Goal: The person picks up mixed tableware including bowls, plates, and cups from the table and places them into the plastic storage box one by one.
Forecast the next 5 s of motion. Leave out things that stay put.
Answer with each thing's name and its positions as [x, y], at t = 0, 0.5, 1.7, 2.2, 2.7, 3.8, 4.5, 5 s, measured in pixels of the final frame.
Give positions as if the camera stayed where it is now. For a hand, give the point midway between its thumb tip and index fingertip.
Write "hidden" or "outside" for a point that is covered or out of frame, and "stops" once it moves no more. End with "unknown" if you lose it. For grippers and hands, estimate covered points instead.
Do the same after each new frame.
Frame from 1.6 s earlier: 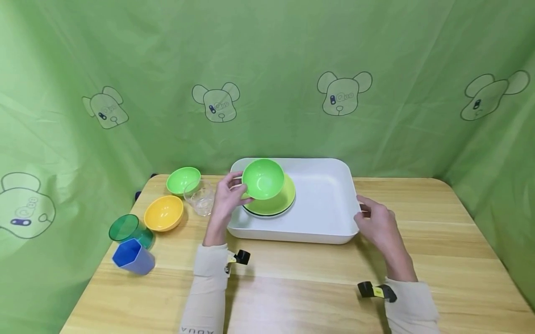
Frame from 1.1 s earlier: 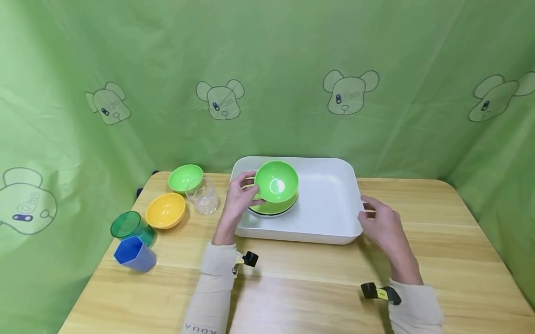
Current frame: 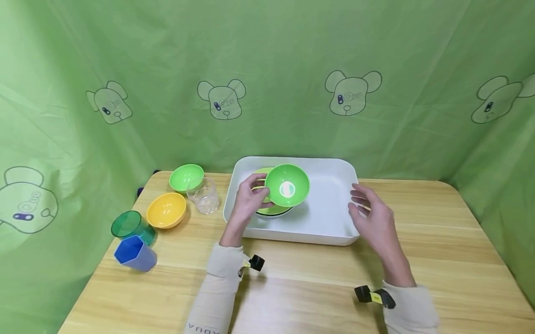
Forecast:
green plastic bowl: [287, 186] [298, 191] [316, 200] [319, 202] [325, 195] [323, 182] stops
left hand: [283, 184] [294, 187] [309, 193] [314, 194] [305, 191] [259, 173] [215, 170] [195, 174]
right hand: [363, 194] [350, 196] [347, 200] [351, 201] [358, 192] [354, 177] stops

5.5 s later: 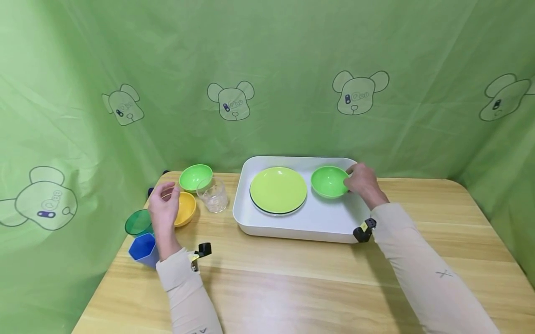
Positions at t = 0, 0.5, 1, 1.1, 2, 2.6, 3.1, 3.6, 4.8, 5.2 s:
orange plastic bowl: [181, 209] [181, 209] [181, 209] [181, 209] [186, 208] [188, 208] [188, 208] [188, 208] [183, 195] [185, 188]
left hand: [190, 185] [189, 190] [189, 190] [189, 191] [192, 196] [186, 203] [186, 207] [185, 209] [175, 200] [177, 192]
right hand: [360, 178] [359, 180] [361, 172] [361, 171] [382, 175] [392, 187] [389, 192] [382, 195] stops

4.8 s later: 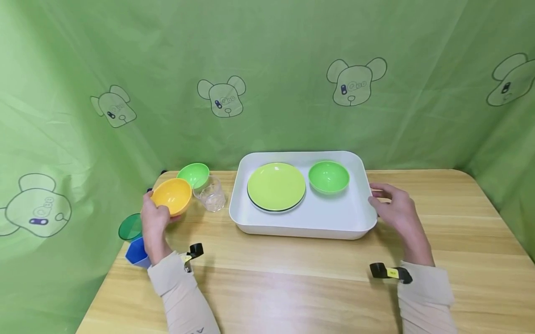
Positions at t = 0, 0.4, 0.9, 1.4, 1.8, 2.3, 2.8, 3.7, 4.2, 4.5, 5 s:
orange plastic bowl: [172, 198] [173, 191] [184, 184] [195, 180] [203, 177] [212, 177] [225, 175] [246, 176] [261, 178] [270, 179] [283, 183]
left hand: [171, 201] [172, 193] [185, 184] [194, 180] [201, 177] [211, 175] [223, 172] [244, 171] [259, 172] [267, 173] [281, 176]

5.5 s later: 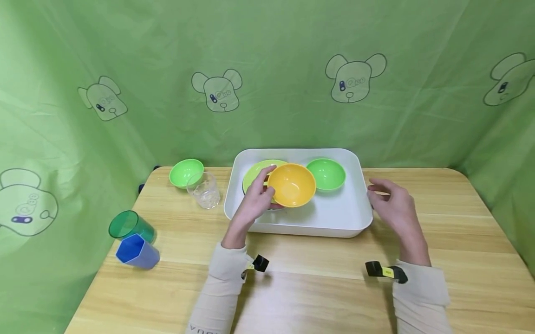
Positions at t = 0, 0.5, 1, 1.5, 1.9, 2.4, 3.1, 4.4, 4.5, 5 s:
orange plastic bowl: [292, 186] [295, 187] [301, 190] [306, 192] [308, 193] [311, 194] [321, 182] [325, 170] stops
left hand: [288, 176] [291, 178] [298, 180] [303, 181] [305, 181] [306, 183] [294, 178] [257, 166] [254, 166] [246, 166]
right hand: [381, 185] [379, 174] [346, 181] [340, 185] [340, 187] [343, 187] [354, 176] [357, 164] stops

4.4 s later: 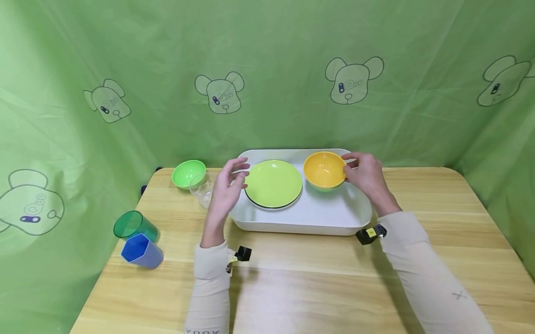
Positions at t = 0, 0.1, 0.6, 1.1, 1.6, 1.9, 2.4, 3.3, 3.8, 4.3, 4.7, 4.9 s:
left hand: [259, 166] [257, 166] [248, 166] [227, 168] [209, 168] [203, 169] [199, 167] [196, 162] [193, 161] [192, 166] [191, 171] [192, 174]
right hand: [356, 163] [356, 163] [355, 167] [353, 168] [353, 169] [353, 168] [356, 172] [374, 182] [378, 186] [379, 191] stops

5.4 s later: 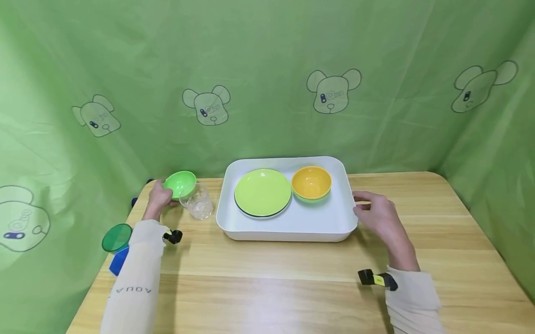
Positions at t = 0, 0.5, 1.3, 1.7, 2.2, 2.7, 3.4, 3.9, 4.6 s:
green plastic bowl: [180, 185] [174, 180] [171, 168] [171, 167] [176, 164] [186, 161] [198, 164] [204, 168] [209, 171]
left hand: [181, 186] [174, 183] [170, 170] [171, 169] [175, 166] [183, 162] [195, 164] [201, 168] [207, 171]

